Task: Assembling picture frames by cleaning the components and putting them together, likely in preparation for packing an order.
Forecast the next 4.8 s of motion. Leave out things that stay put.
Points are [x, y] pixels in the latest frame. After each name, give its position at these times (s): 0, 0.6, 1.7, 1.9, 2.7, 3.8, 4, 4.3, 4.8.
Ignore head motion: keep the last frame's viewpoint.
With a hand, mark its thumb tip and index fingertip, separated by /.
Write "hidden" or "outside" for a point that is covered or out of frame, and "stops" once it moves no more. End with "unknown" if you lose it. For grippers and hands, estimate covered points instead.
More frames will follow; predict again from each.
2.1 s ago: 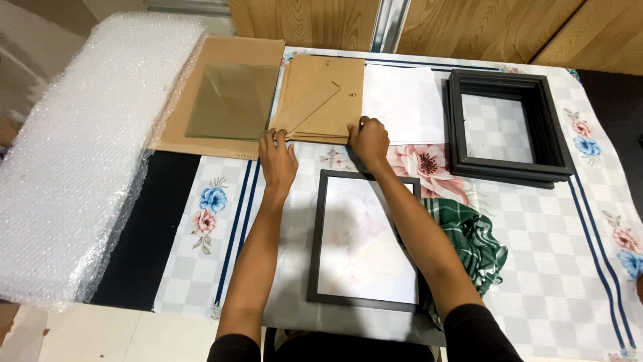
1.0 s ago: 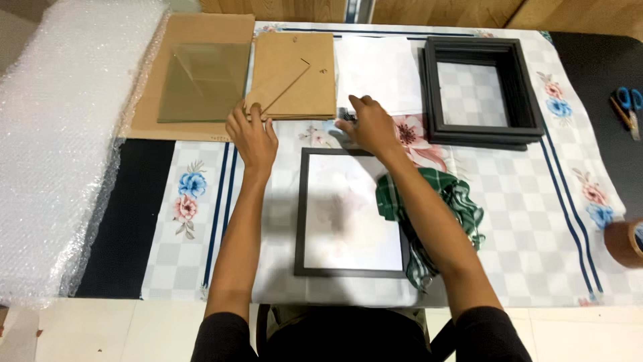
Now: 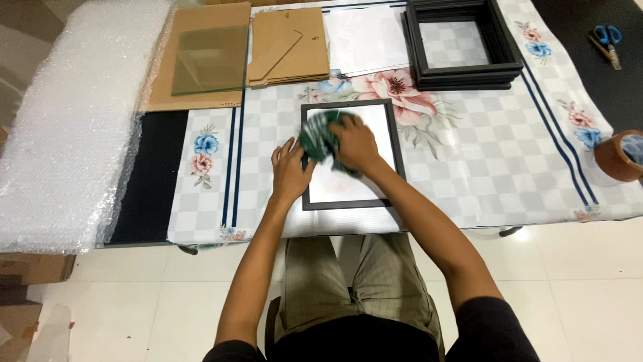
green plaid cloth: [325, 138] [346, 120] [316, 142] [339, 127] [434, 110] stops
white printed paper sheet: [350, 161] [350, 161] [350, 161] [350, 161] [351, 153] [360, 113] [363, 104] [372, 56] [368, 49]
left hand: [312, 160]/[305, 140] [316, 158]/[306, 141] [313, 157]/[306, 145] [313, 157]/[304, 139] [333, 135]/[320, 120] [332, 134]/[318, 109] [334, 123]/[326, 103] [343, 66]/[332, 34] [343, 75]/[335, 61]
right hand: [336, 150]/[330, 129] [354, 134]/[354, 115] [329, 147]/[324, 126] [348, 124]/[346, 105] [361, 147]/[381, 115] [405, 116]/[403, 103] [398, 111]/[402, 94] [407, 60]/[416, 34] [384, 89]/[389, 66]

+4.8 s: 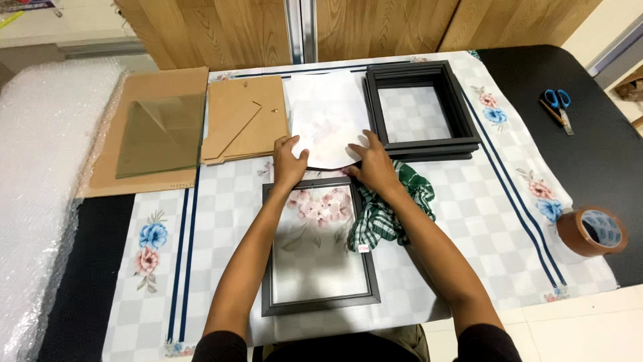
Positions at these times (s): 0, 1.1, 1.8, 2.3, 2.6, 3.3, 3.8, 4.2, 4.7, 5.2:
green plaid cloth: [390, 209] [390, 209] [372, 206] [267, 215] [284, 264] [333, 231] [304, 207] [389, 196] [415, 197] [415, 197]
black picture frame: [318, 243] [318, 243] [318, 243] [312, 250] [319, 257] [321, 247] [320, 249] [320, 247] [321, 239] [316, 226]
white printed paper sheet: [330, 127] [324, 111] stops
clear glass pane: [318, 243] [318, 243] [318, 243] [314, 244] [321, 251] [322, 242] [321, 244] [321, 243] [322, 236] [317, 222]
left hand: [306, 150]/[298, 135] [309, 150]/[311, 145] [290, 233]/[267, 210] [288, 254]/[247, 227] [261, 258]/[237, 238] [292, 258]/[279, 242] [289, 262]/[264, 234] [287, 248]/[268, 229] [276, 214]/[266, 210] [268, 208]/[259, 198]
right hand: [348, 169]/[352, 145] [352, 140]/[348, 128] [385, 208]/[383, 183] [282, 207]/[265, 192] [301, 257]/[289, 238] [340, 225]/[341, 211] [316, 198]/[311, 189] [381, 190]/[409, 171] [365, 205]/[383, 207] [356, 202]/[365, 203]

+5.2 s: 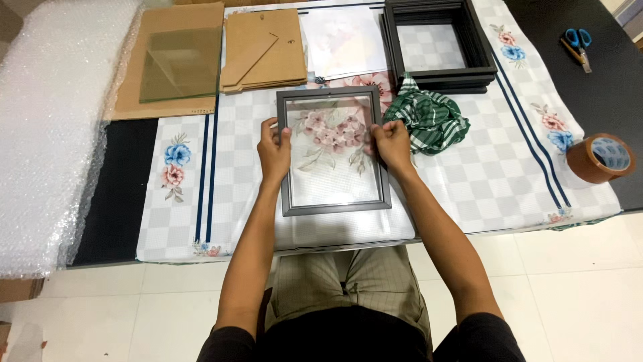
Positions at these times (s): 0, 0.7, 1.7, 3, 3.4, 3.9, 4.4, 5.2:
green plaid cloth: [428, 119] [428, 119] [428, 119] [428, 119] [417, 96] [286, 94] [328, 117] [390, 99]
left hand: [286, 130]/[278, 121] [289, 128]/[283, 107] [291, 133]/[285, 103] [272, 125]/[273, 110] [274, 123]/[277, 111] [282, 134]/[283, 129] [270, 129]/[268, 115] [329, 174]/[339, 143]
right hand: [372, 127]/[380, 130] [382, 119]/[390, 107] [362, 134]/[376, 108] [376, 129]/[379, 122] [427, 115]/[434, 90] [302, 126]/[286, 104] [337, 147]/[332, 125] [394, 102]/[395, 89]

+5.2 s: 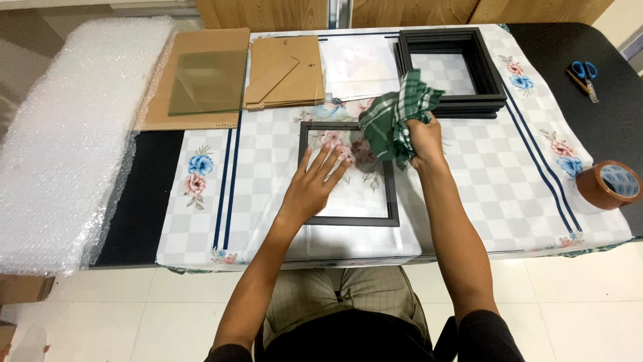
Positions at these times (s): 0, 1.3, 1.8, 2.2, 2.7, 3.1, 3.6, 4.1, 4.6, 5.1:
green plaid cloth: [399, 121] [320, 104] [372, 132] [404, 156] stops
clear glass pane: [347, 169] [335, 171] [329, 177] [311, 186] [232, 149] [204, 92] [204, 76] [202, 73] [202, 74] [203, 79]
left hand: [340, 189]/[350, 160] [283, 177]/[305, 158] [266, 184]/[282, 162] [263, 196]/[269, 171] [212, 172]/[186, 176] [207, 135]/[194, 113] [198, 113]/[198, 98] [202, 105]/[202, 96] [200, 109]/[201, 99] [258, 106]/[256, 101]
right hand: [403, 124]/[404, 112] [316, 124]/[317, 104] [367, 156]/[377, 137] [319, 180]/[322, 167] [267, 130]/[267, 119] [246, 93]/[246, 87] [236, 81]/[238, 78] [226, 85]/[233, 72] [227, 92]/[236, 85] [262, 98]/[263, 92]

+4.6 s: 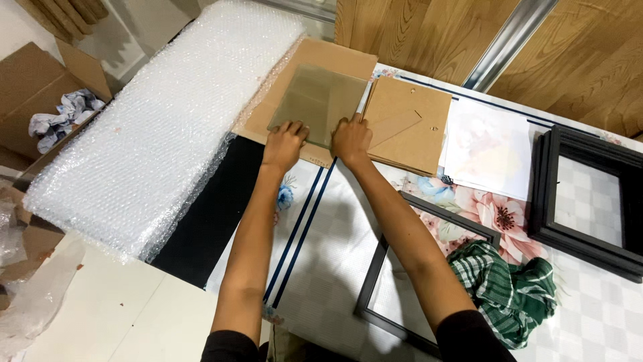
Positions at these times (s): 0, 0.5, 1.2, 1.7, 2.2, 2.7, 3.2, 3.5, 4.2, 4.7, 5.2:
green plaid cloth: [505, 292] [505, 292] [480, 272] [396, 233] [439, 205] [409, 285] [464, 248] [460, 215] [399, 195] [457, 212] [530, 272]
left hand: [302, 141]/[307, 131] [365, 172]/[366, 164] [386, 255]/[382, 237] [388, 265]/[382, 252] [386, 261]/[381, 239] [382, 260]/[379, 241] [385, 259]/[380, 237] [386, 259]/[381, 237] [383, 258]/[378, 236] [384, 260]/[377, 237] [382, 261]/[381, 241]
right hand: [334, 131]/[346, 126] [372, 161]/[376, 153] [501, 294]/[513, 271] [416, 237]/[407, 223] [460, 222]/[457, 212] [430, 319]/[434, 293] [490, 262]/[497, 248] [475, 219]/[477, 207] [407, 211]/[400, 203] [483, 229]/[485, 218] [517, 307]/[558, 292]

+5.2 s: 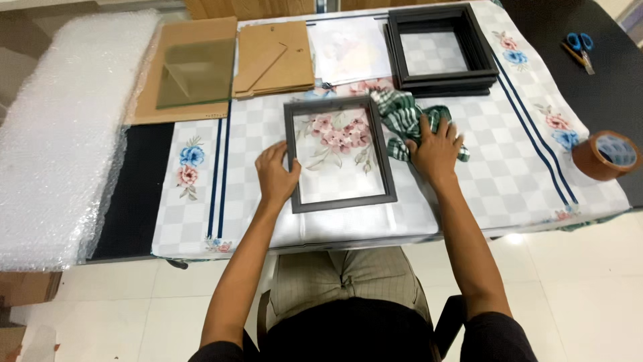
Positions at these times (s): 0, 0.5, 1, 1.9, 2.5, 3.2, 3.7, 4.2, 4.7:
green plaid cloth: [414, 123] [419, 129] [419, 129] [419, 129] [419, 129] [419, 129] [398, 126] [358, 140] [321, 119]
black picture frame: [339, 153] [337, 143] [430, 129] [439, 37] stops
left hand: [296, 161]/[289, 147] [296, 155]/[286, 136] [382, 149]/[371, 113] [401, 59]/[391, 38] [406, 54]/[396, 37] [404, 53]/[389, 43] [376, 121]/[379, 113] [314, 166]/[295, 150] [294, 176]/[277, 160]
right hand: [406, 144]/[425, 117] [384, 166]/[395, 147] [482, 152]/[496, 139] [483, 48]/[494, 36] [481, 50]/[490, 41] [476, 39]/[487, 38] [413, 137]/[406, 114] [350, 163]/[353, 142] [317, 134]/[314, 118]

